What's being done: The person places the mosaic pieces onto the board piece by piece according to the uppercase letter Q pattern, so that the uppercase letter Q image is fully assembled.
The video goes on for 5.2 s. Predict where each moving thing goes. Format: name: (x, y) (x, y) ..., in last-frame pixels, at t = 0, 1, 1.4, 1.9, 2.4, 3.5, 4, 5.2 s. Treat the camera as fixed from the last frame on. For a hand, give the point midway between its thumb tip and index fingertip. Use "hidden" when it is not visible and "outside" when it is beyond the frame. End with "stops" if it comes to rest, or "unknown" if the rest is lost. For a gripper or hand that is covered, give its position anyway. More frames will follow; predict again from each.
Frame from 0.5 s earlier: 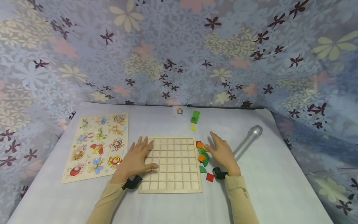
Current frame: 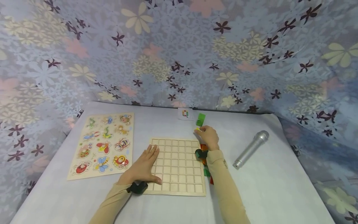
yellow quarter-circle piece: (197, 131) (182, 147) stops
yellow quarter-circle piece: (212, 152) (212, 152) (212, 152) (212, 152) (211, 148) (181, 144) (168, 148) (169, 148)
right hand: (202, 129) (187, 147) (191, 146) (214, 149) (213, 147) (188, 140) (173, 146) (210, 142)

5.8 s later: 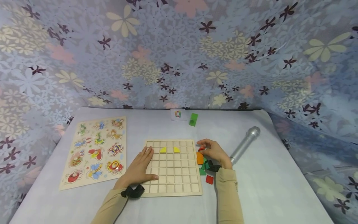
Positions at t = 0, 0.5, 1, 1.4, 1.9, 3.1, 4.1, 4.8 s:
red square piece: (201, 149) (192, 138) (174, 144) (169, 150) stops
orange square piece: (200, 156) (200, 156) (200, 156) (200, 156) (200, 156) (203, 143) (164, 155) (162, 156)
right hand: (203, 147) (197, 136) (180, 142) (174, 148) (196, 140) (208, 141) (170, 154) (190, 143)

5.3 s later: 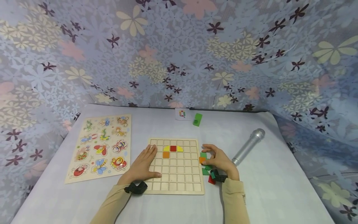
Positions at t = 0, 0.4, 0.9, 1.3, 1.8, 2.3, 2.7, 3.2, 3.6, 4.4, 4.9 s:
orange square piece: (202, 160) (206, 149) (196, 143) (170, 155) (165, 162) stops
green square piece: (207, 162) (207, 162) (207, 162) (207, 162) (207, 162) (206, 159) (205, 157) (204, 154) (205, 145) (180, 155) (180, 155)
right hand: (206, 153) (207, 148) (202, 143) (176, 153) (172, 160) (202, 146) (209, 152) (208, 152) (210, 145) (185, 153) (202, 148)

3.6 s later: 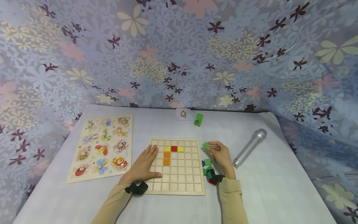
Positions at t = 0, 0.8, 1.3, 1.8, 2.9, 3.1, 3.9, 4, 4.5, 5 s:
green square piece: (206, 146) (181, 155) stops
green square piece: (208, 162) (208, 162) (208, 162) (206, 155) (184, 161) (182, 163) stops
green quarter-circle piece: (210, 169) (210, 169) (210, 169) (210, 169) (210, 169) (210, 169) (210, 169) (210, 169) (208, 159) (200, 161)
right hand: (211, 146) (186, 153) (203, 148) (211, 153) (191, 157) (188, 159) (211, 161) (213, 166) (209, 159) (204, 157)

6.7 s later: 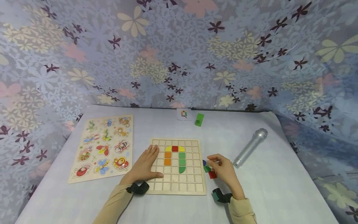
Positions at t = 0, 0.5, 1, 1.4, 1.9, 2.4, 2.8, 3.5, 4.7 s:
green quarter-circle piece: (207, 169) (206, 163) (206, 158) (207, 155) (188, 157) (169, 167) stops
red square piece: (213, 175) (213, 175) (213, 175) (213, 175) (213, 175) (213, 175) (213, 175) (213, 175) (197, 147)
right hand: (210, 160) (209, 161) (206, 155) (207, 154) (192, 154) (174, 166) (172, 167) (207, 155) (201, 148)

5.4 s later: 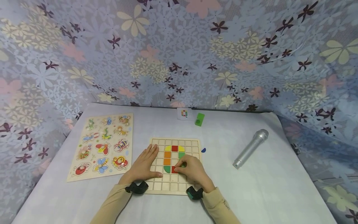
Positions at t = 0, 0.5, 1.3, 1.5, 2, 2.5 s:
blue semicircle piece: (204, 150) (204, 150) (203, 151) (205, 151) (190, 167) (182, 177)
right hand: (179, 168) (181, 162) (208, 150) (208, 150) (195, 164) (187, 176)

